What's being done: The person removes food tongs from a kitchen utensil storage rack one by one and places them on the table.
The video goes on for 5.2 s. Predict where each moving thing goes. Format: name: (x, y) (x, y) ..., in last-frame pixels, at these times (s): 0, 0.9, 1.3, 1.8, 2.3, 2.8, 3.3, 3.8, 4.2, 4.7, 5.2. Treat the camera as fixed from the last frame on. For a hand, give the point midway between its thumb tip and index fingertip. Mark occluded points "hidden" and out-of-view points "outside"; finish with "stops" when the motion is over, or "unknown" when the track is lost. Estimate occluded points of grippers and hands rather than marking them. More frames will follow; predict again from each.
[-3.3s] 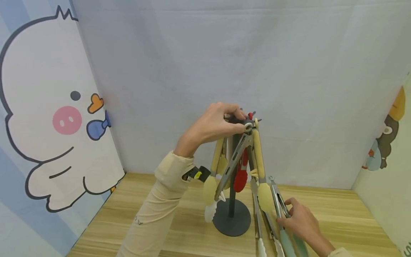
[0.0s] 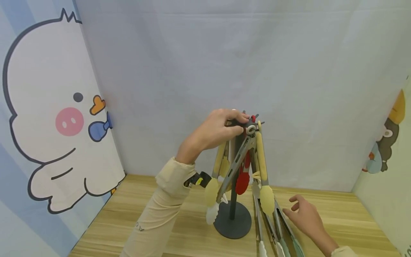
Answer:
right hand: (279, 200) (279, 187) (277, 182) (276, 178) (270, 176) (256, 177) (249, 173) (253, 169) (249, 166) (244, 165) (239, 166)

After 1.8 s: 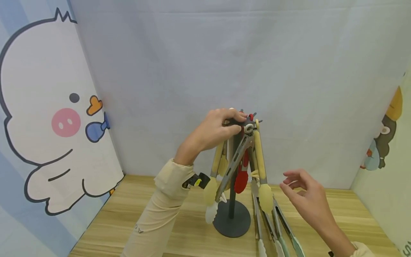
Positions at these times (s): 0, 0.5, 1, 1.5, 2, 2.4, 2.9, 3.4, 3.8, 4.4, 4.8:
right hand: (274, 177) (268, 175) (254, 176) (247, 172) (250, 168) (247, 165) (242, 164) (237, 165) stops

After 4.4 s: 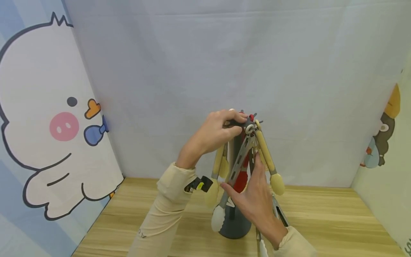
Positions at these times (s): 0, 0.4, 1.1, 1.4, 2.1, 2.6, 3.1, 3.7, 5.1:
steel tongs with white tips: (241, 177) (242, 178) (247, 183) (247, 185) (248, 187) (250, 187) (251, 187) (254, 186) (276, 185)
right hand: (235, 165) (235, 165) (240, 170) (239, 172) (240, 174) (240, 176) (242, 176) (245, 175) (265, 172)

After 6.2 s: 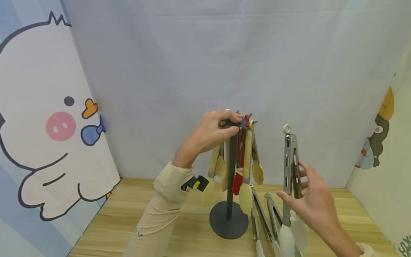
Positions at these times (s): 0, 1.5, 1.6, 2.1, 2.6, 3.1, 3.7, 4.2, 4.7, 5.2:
steel tongs with white tips: (292, 188) (310, 204) (311, 205) (309, 210) (309, 213) (306, 217) (304, 219) (303, 223) (302, 225) (303, 228)
right hand: (280, 174) (295, 187) (295, 188) (295, 192) (293, 196) (292, 204) (290, 206) (291, 213) (290, 216) (289, 218)

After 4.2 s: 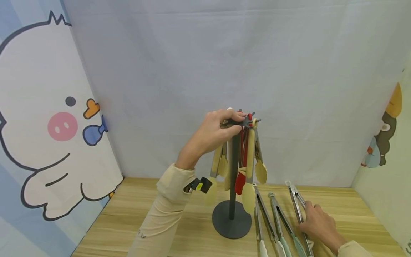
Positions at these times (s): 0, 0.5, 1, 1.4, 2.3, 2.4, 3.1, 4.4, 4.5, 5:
steel tongs with white tips: (307, 223) (305, 225) (306, 226) (308, 227) (308, 226) (309, 226) (309, 227) (320, 239) stops
left hand: (238, 124) (238, 124) (238, 124) (238, 124) (238, 124) (238, 124) (237, 124) (244, 128) stops
right hand: (295, 213) (293, 215) (293, 217) (293, 218) (293, 217) (294, 217) (295, 213) (291, 181) (289, 179) (281, 173)

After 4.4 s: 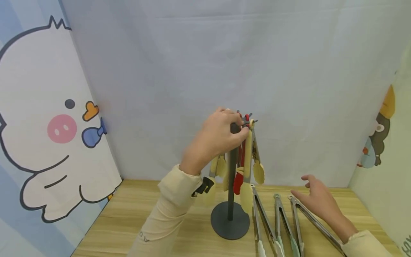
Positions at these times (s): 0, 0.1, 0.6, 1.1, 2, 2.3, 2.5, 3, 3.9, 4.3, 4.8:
yellow silicone tongs: (251, 166) (251, 166) (251, 166) (251, 166) (251, 168) (250, 168) (249, 168) (250, 169) (257, 170) (260, 171) (266, 172)
right hand: (288, 181) (286, 180) (278, 173) (271, 168) (254, 162) (247, 161) (243, 161) (242, 163) (248, 165) (251, 165) (256, 166)

